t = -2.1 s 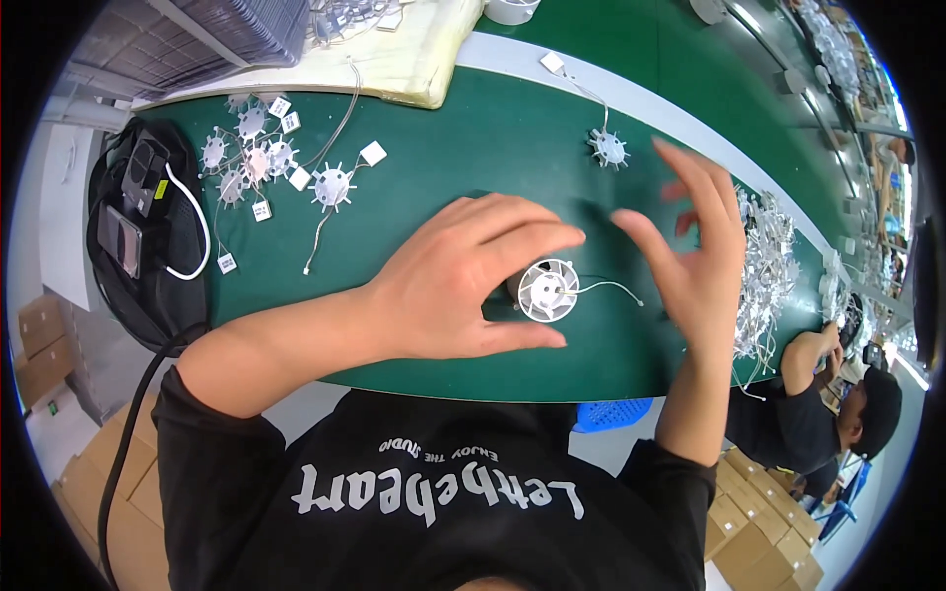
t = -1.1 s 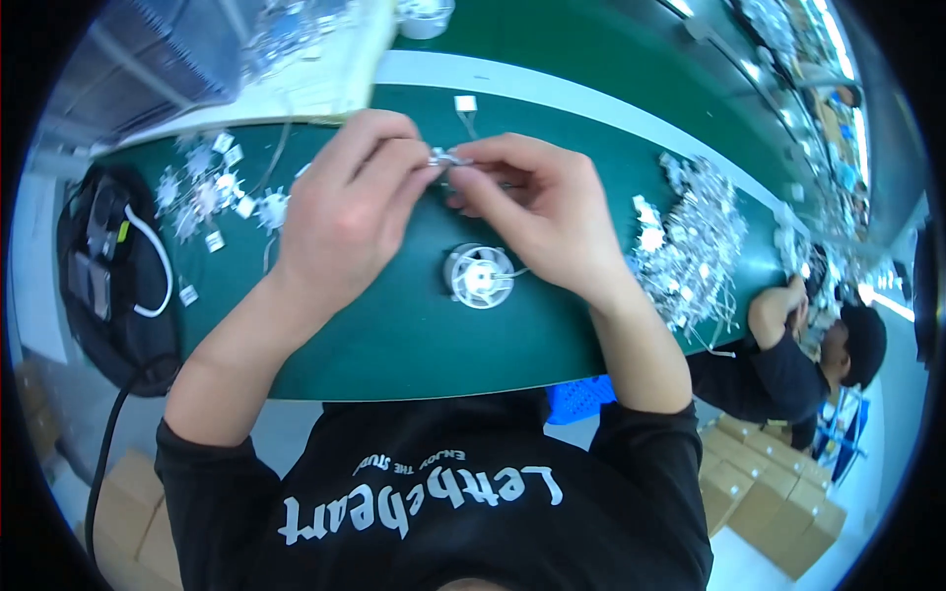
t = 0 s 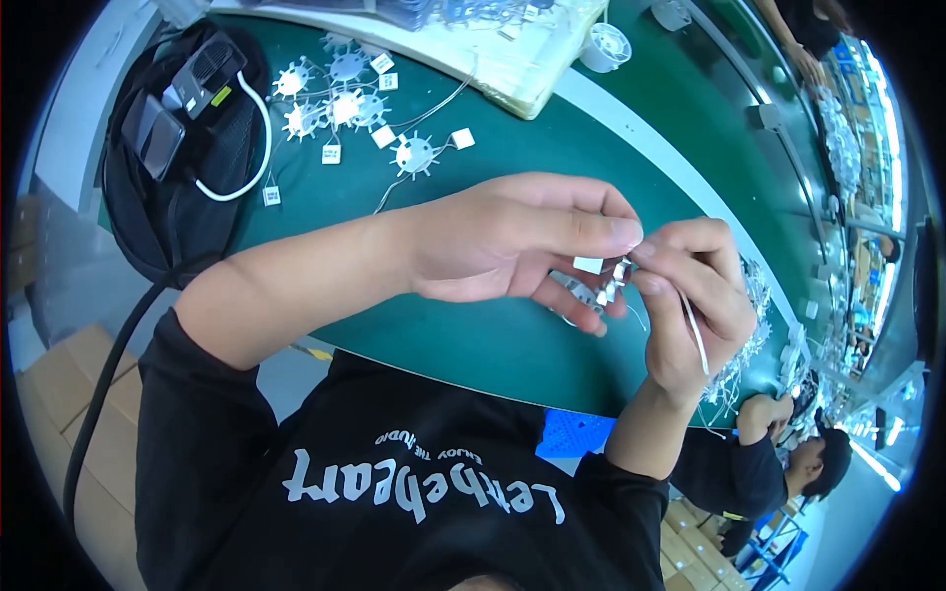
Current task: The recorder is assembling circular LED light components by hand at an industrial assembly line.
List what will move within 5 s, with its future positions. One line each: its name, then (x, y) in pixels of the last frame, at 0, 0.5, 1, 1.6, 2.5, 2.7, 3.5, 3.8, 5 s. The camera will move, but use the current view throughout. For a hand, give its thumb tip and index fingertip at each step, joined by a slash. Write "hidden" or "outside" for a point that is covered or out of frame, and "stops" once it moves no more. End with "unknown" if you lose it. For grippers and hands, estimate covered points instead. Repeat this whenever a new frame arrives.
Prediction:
white round plastic housing: (576, 300) (576, 300) (581, 305) (578, 312) (606, 297) (601, 257) outside hidden hidden
spoked metal plate with wire: (613, 281) (622, 297) (589, 309) (583, 317) (604, 322) (601, 277) hidden hidden hidden
white round plastic housing: hidden hidden hidden hidden hidden hidden (664, 7) (632, 200) (588, 228)
left hand: (626, 212)/(642, 240) (612, 313)/(633, 251) (567, 337)/(602, 279) (559, 334)/(582, 296) (595, 331)/(630, 263) (581, 298)/(594, 229) (562, 323)/(592, 301) (581, 265)/(616, 205) (576, 265)/(606, 204)
right hand: (622, 271)/(629, 243) (592, 338)/(644, 302) (570, 343)/(608, 306) (562, 344)/(593, 315) (610, 340)/(633, 264) (629, 271)/(638, 205) (667, 23)/outside (652, 234)/(635, 175) (704, 330)/(720, 306)

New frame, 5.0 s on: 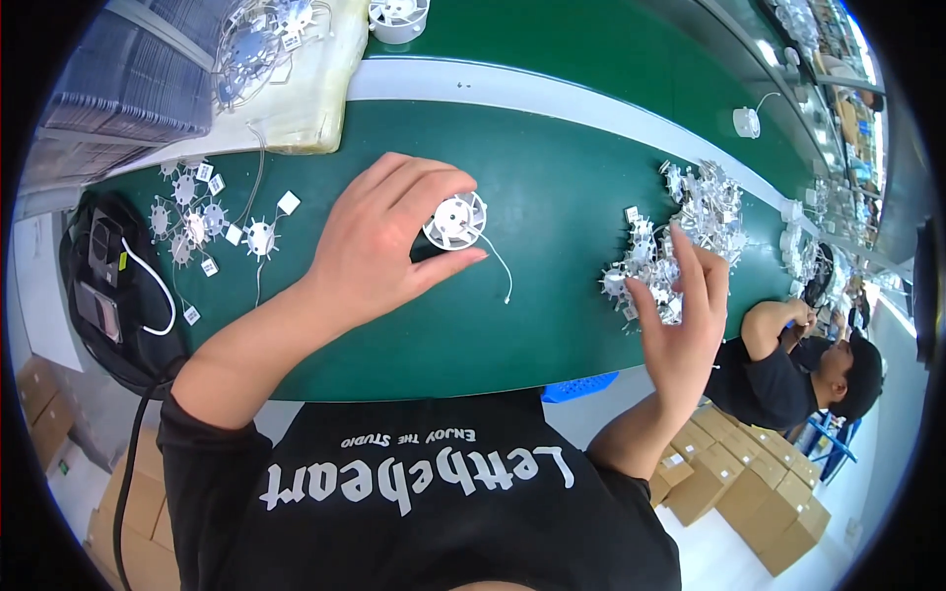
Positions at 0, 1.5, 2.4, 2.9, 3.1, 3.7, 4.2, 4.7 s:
white round plastic housing: (455, 219) (437, 198) (474, 232) (482, 234) (486, 238) (493, 237) (494, 239) (535, 255)
spoked metal plate with wire: hidden (537, 243) (480, 231) (479, 231) (482, 238) (487, 242) (475, 232) (519, 236)
left hand: (468, 253)/(468, 184) (514, 261)/(530, 220) (477, 266)/(463, 211) (478, 266)/(468, 206) (478, 267)/(477, 204) (469, 271)/(478, 217) (467, 267)/(466, 213) (486, 275)/(484, 208)
right hand: (652, 271)/(662, 242) (514, 276)/(549, 256) (483, 268)/(494, 227) (484, 265)/(495, 227) (485, 267)/(494, 229) (483, 270)/(498, 227) (504, 266)/(505, 242) (529, 241)/(536, 178)

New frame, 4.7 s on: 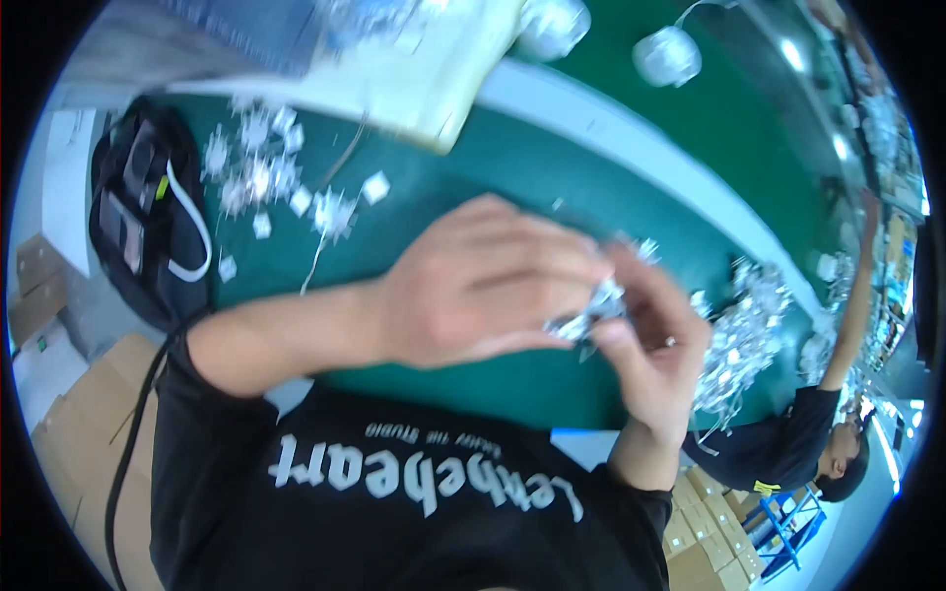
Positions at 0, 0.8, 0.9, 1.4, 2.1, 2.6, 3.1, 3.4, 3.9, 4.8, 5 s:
white round plastic housing: (588, 307) outside outside hidden hidden hidden hidden hidden hidden hidden hidden
white round plastic housing: hidden outside outside (668, 127) (530, 282) (525, 291) (529, 296) (532, 299) (538, 305) (554, 295) (555, 294)
spoked metal plate with wire: (645, 251) (645, 251) (645, 251) (645, 251) (645, 251) (607, 270) (558, 293) (560, 301) (617, 300) (564, 299) (560, 298)
left hand: (553, 327)/(583, 274) (546, 313)/(567, 281) (548, 313)/(567, 282) (544, 301)/(566, 231) (514, 304)/(560, 235) (527, 308)/(565, 255) (555, 281)/(579, 258) (550, 320)/(562, 270) (552, 343)/(580, 259) (536, 321)/(561, 277) (536, 319)/(554, 277)
right hand: (603, 309)/(630, 254) outside outside (654, 149)/(685, 84) (558, 307)/(574, 294) (612, 256)/(625, 237) (610, 311)/(627, 309) (550, 341)/(580, 333) (586, 328)/(616, 308) (550, 318)/(576, 288) (550, 320)/(576, 289)

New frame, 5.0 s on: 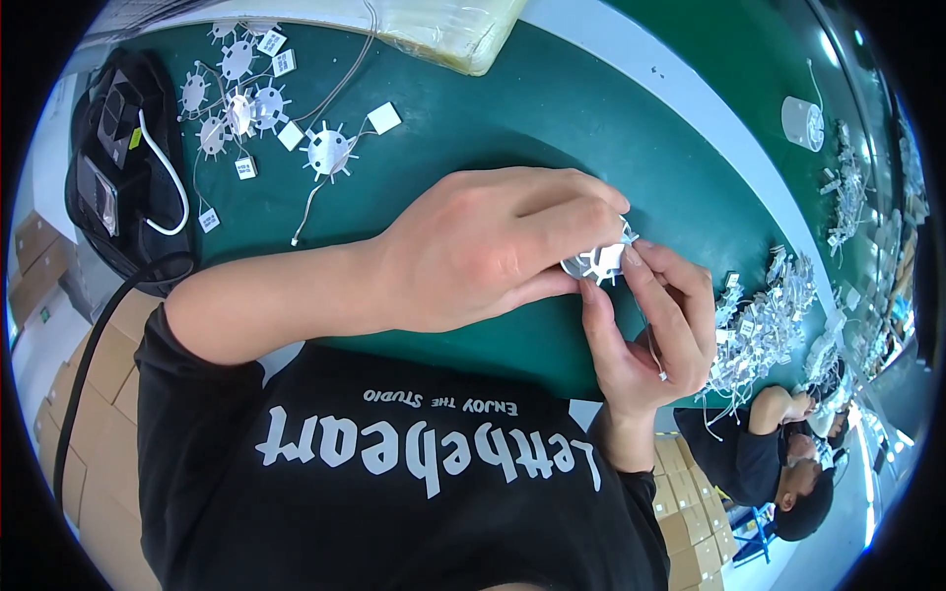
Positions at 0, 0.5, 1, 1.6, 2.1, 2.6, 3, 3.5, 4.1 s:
white round plastic housing: (597, 253) (598, 250) (599, 237) (609, 234) hidden hidden hidden hidden hidden
bunch of wired metal plates: (847, 192) (847, 192) (847, 192) (847, 192) (847, 192) (847, 192) (801, 211) (784, 260) hidden
left hand: (573, 280)/(605, 236) (567, 278)/(596, 234) (570, 274)/(592, 235) (593, 311)/(629, 217) (589, 252)/(625, 136) (590, 266)/(638, 212) (584, 259)/(629, 225) (580, 267)/(614, 232) (577, 274)/(608, 243)
right hand: (587, 281)/(626, 251) (584, 286)/(622, 253) (610, 272)/(623, 253) (634, 290)/(653, 206) unknown

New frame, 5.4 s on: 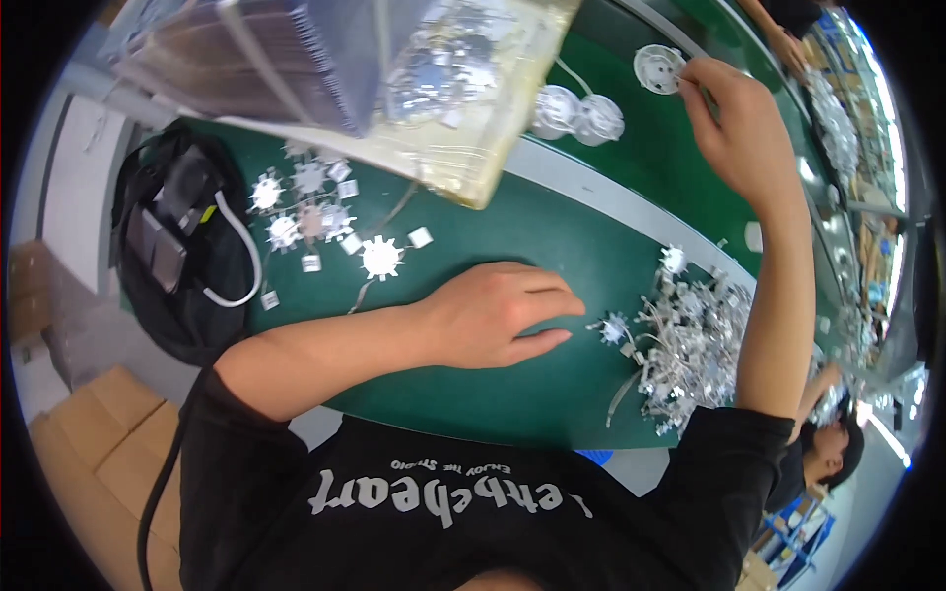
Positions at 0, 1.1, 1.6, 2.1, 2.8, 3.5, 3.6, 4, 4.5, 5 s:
white round plastic housing: (658, 68) (531, 329) (538, 334) (538, 334) (538, 334) (547, 326) (547, 326) (547, 329) (535, 322) (548, 313)
spoked metal plate with wire: hidden hidden (615, 393) (571, 364) (577, 337) (551, 324) (551, 325) (549, 330) (542, 322) (549, 314)
spoked metal plate with wire: hidden hidden hidden (674, 203) (674, 203) (674, 203) (674, 203) (674, 203) (684, 181) hidden
left hand: (555, 341)/(573, 311) (504, 338)/(557, 311) (548, 384)/(602, 323) (571, 374)/(605, 337) (551, 359)/(595, 279) (533, 349)/(549, 298) (533, 346)/(546, 301) (538, 354)/(551, 317) (530, 343)/(538, 306) (537, 342)/(547, 299)
right hand: (676, 88)/(676, 80) (588, 329)/(585, 328) (742, 379)/(704, 387) (763, 330)/(723, 362) (567, 356)/(589, 326) (545, 355)/(563, 312) (545, 353)/(562, 312) (567, 347)/(574, 317) (677, 192)/(684, 168) (651, 363)/(679, 302)

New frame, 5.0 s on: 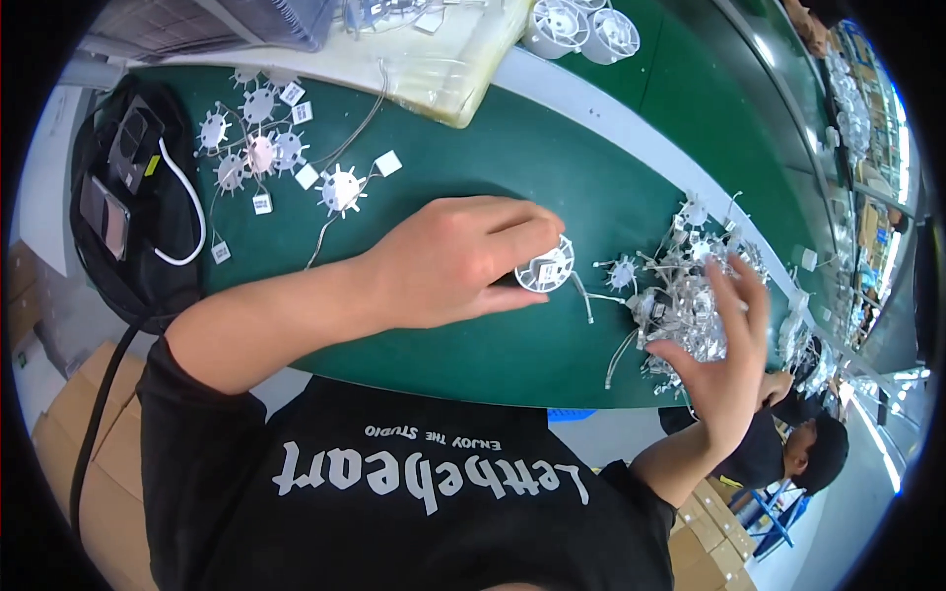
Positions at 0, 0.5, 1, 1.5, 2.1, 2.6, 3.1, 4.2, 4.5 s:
white round plastic housing: (544, 262) (700, 59) outside hidden hidden hidden hidden hidden hidden
spoked metal plate with wire: (547, 266) (709, 53) hidden hidden hidden hidden hidden hidden hidden
white round plastic housing: hidden hidden outside outside (543, 267) (534, 266) (542, 267) (548, 272) (550, 274)
spoked metal plate with wire: hidden hidden hidden hidden (692, 214) (692, 214) (685, 210) (569, 273) (557, 275)
left hand: (532, 298)/(546, 249) (552, 276)/(582, 187) (541, 289)/(577, 240) (542, 276)/(583, 215) (530, 298)/(592, 227) (519, 298)/(559, 242) (524, 299)/(564, 242) (552, 314)/(565, 247) (532, 305)/(568, 242)
right hand: (657, 329)/(696, 266) (725, 74)/(710, 57) (736, 3)/(761, 6) outside (578, 317)/(578, 281) (635, 285)/(647, 273) (704, 226)/(719, 219) (584, 295)/(594, 274) (570, 303)/(586, 266)

